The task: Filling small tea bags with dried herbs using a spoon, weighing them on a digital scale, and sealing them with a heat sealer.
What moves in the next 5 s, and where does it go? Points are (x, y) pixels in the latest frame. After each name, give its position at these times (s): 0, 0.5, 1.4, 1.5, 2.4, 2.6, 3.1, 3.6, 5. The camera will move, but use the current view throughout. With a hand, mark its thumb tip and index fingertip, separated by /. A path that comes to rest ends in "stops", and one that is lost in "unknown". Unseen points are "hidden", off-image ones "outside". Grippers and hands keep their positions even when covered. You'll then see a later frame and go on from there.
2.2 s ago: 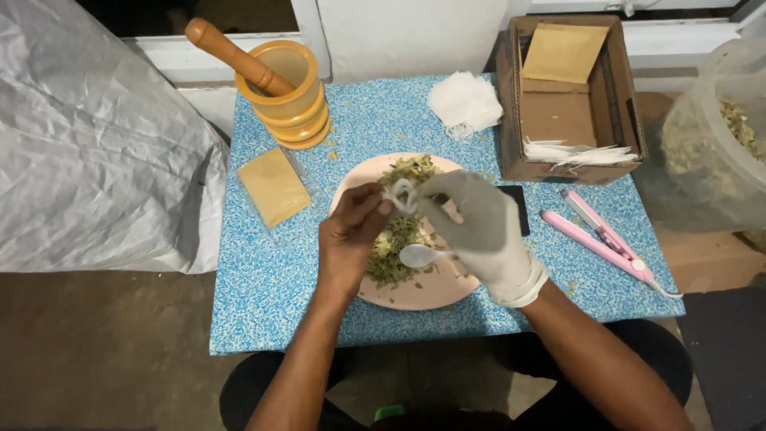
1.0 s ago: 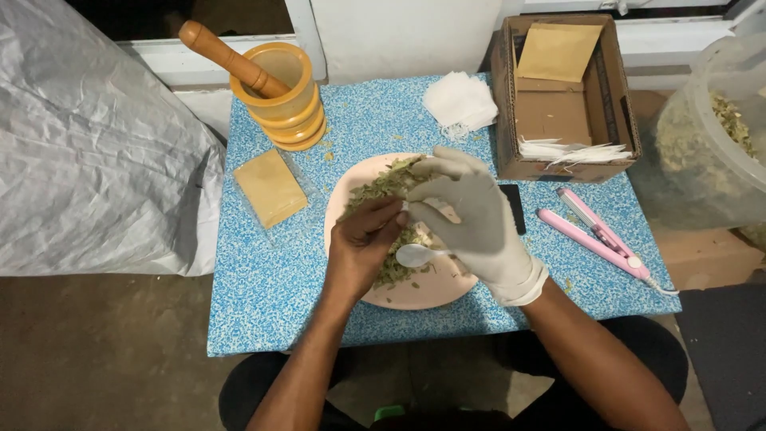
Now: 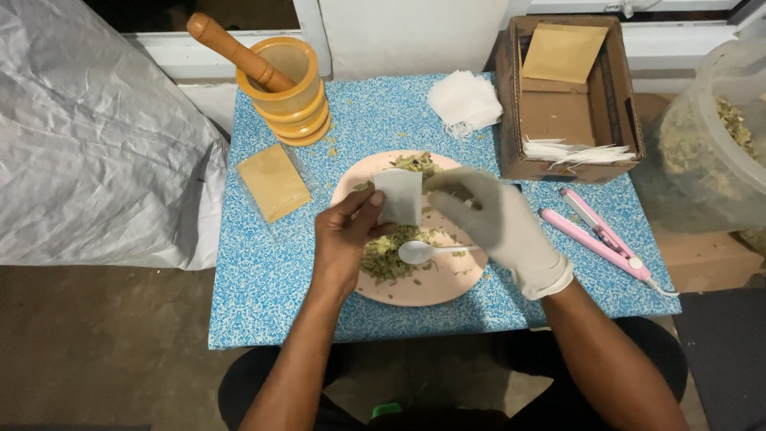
white filled tea bag: (397, 196) (409, 189) (505, 192) (502, 192) (494, 188) (495, 189) (494, 187) (475, 186) (424, 229)
left hand: (378, 198)/(383, 189) (396, 206)/(395, 198) (342, 200)/(345, 186) (339, 203)/(343, 188) (345, 205)/(348, 189) (349, 207)/(352, 190) (337, 222)/(336, 201) (386, 216)/(390, 193) (409, 218)/(417, 212)
right hand: (429, 196)/(426, 185) (421, 209)/(430, 191) (527, 195)/(524, 183) (534, 193)/(529, 182) (504, 207)/(519, 199) (508, 201)/(518, 198) (508, 201)/(515, 196) (490, 195)/(476, 183) (515, 207)/(498, 181)

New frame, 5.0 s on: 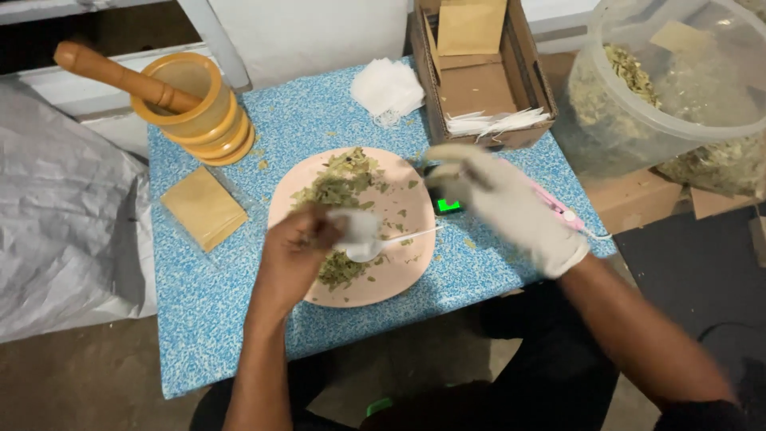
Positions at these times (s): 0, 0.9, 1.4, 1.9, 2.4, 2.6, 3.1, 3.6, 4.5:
white filled tea bag: (357, 229) (453, 170) (445, 168) (447, 171) stops
left hand: (339, 220)/(347, 213) (307, 215)/(301, 183) (308, 218)/(302, 184) (308, 216)/(304, 185) (301, 217)/(293, 185) (286, 213)/(281, 185) (274, 202)/(282, 187) stops
right hand: (440, 188)/(420, 166) (470, 168)/(473, 160) (460, 166)/(463, 157) (463, 170)/(465, 161) (479, 156)/(485, 150) (505, 120)/(494, 116) (492, 135)/(483, 128) (478, 157)/(475, 151) (478, 157)/(482, 158)

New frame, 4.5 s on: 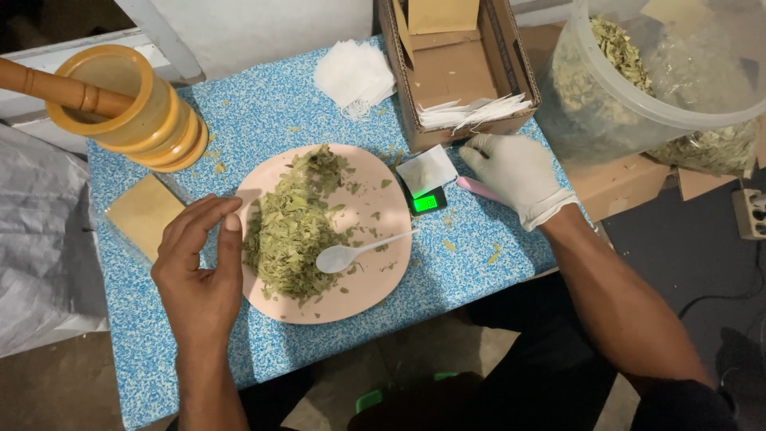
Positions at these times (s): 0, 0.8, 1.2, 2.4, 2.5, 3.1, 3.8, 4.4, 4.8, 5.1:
white filled tea bag: (426, 170) (425, 171) (425, 171) (364, 289) (367, 300) (306, 217) (296, 210) (295, 214) (317, 214) (318, 217)
pink heat sealer: (479, 188) (479, 188) (479, 188) (479, 188) (479, 188) (479, 188) (460, 219) (228, 265) (245, 228) (250, 221)
left hand: (229, 220)/(236, 202) (230, 221)/(237, 203) (233, 220)/(239, 204) (326, 263)/(371, 250) (349, 280)/(386, 265) (277, 235)/(282, 217) (272, 224)/(276, 214) (280, 225)/(279, 217) (302, 230)/(297, 220) (299, 224)/(300, 214)
right hand: (460, 149)/(465, 149) (443, 153)/(462, 164) (446, 151)/(462, 165) (414, 207)/(408, 201) (403, 226)/(396, 217) (477, 172)/(485, 146) (496, 209)/(488, 170) (379, 209)/(361, 167) (369, 211)/(349, 175) (358, 210)/(343, 174)

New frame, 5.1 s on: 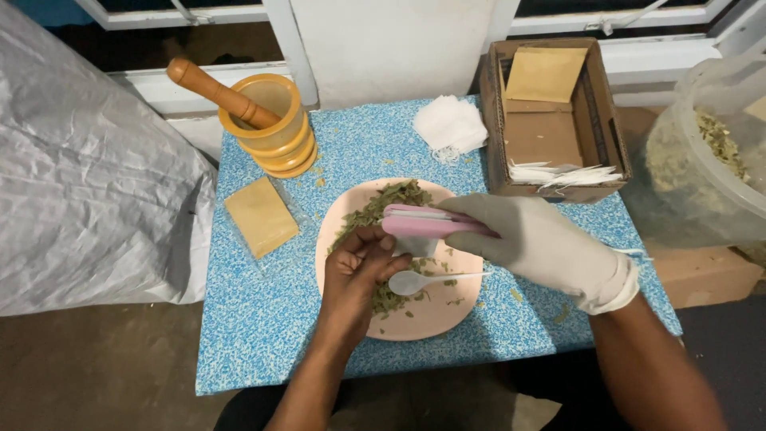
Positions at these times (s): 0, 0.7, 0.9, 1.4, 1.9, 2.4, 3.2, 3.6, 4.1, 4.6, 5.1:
white filled tea bag: (415, 239) (418, 245) (412, 249) (412, 267) (409, 278) (406, 245) (407, 244) (411, 241) stops
pink heat sealer: (439, 223) (460, 230) (457, 238) (442, 245) (438, 252) (453, 214) (433, 216) (441, 213) (449, 214) (453, 212) (455, 215)
left hand: (393, 243)/(393, 235) (381, 245)/(403, 232) (371, 233)/(396, 225) (364, 234)/(379, 233) (368, 232)/(382, 227) (378, 244)/(388, 231) (383, 241)/(387, 229) (382, 242)/(386, 228) (385, 243)/(391, 231) (382, 243)/(391, 233) (387, 247)/(392, 237)
right hand: (452, 241)/(439, 207) (451, 244)/(448, 242) (446, 256)/(430, 239) (435, 266)/(423, 251) (437, 273)/(423, 257) (441, 239)/(432, 235) (436, 245)/(428, 216) (438, 243)/(429, 215) stops

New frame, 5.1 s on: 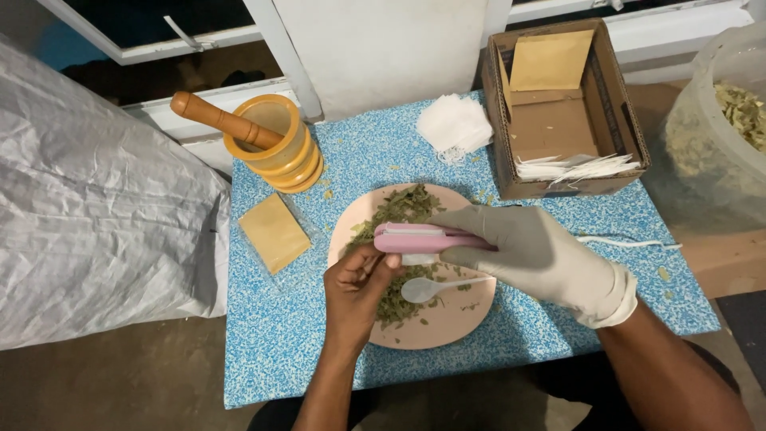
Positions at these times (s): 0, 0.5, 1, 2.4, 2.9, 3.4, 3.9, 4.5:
left hand: (392, 257)/(398, 246) (389, 252)/(396, 244) (392, 256)/(395, 245) (388, 252)/(389, 241) (379, 249)/(389, 232) (391, 252)/(397, 244) (389, 252)/(396, 246) (391, 245)/(398, 240)

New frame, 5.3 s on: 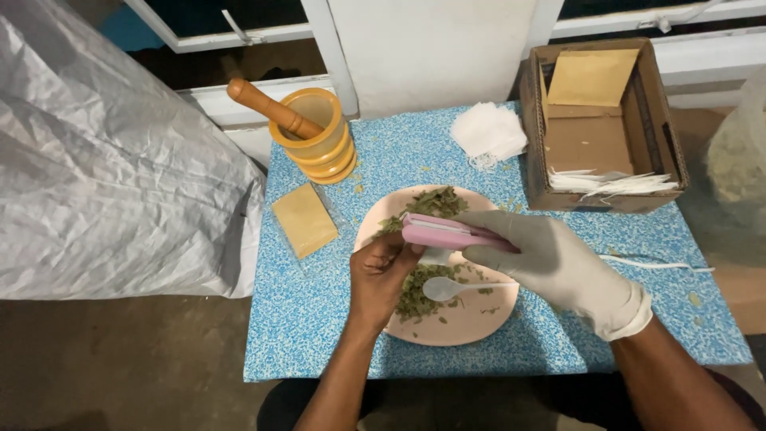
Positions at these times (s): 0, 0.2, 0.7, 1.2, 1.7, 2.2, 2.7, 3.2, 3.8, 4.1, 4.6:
white filled tea bag: (437, 253) (437, 253) (435, 253) (435, 254) (442, 256) (452, 262) (436, 243) (410, 230) (408, 230) (411, 232) (425, 241)
pink heat sealer: (458, 235) (457, 234) (454, 236) (453, 236) (460, 239) (474, 247) (487, 250) (602, 246) (632, 257) (629, 255) (619, 262)
left hand: (421, 237)/(427, 235) (422, 238)/(428, 236) (422, 238)/(427, 236) (420, 240)/(426, 238) (427, 242)/(432, 246) (441, 251)/(445, 255) (425, 245)/(430, 241) (402, 236)/(404, 224) (399, 237)/(401, 224) (401, 240)/(403, 227) (413, 248)/(415, 237)
right hand: (462, 253)/(456, 222) (462, 253)/(458, 224) (462, 253)/(459, 222) (462, 257)/(458, 225) (468, 254)/(465, 227) (482, 260)/(477, 238) (493, 261)/(492, 233) (602, 269)/(599, 231) (625, 279)/(639, 259) (621, 279)/(639, 252) (618, 253)/(616, 244)

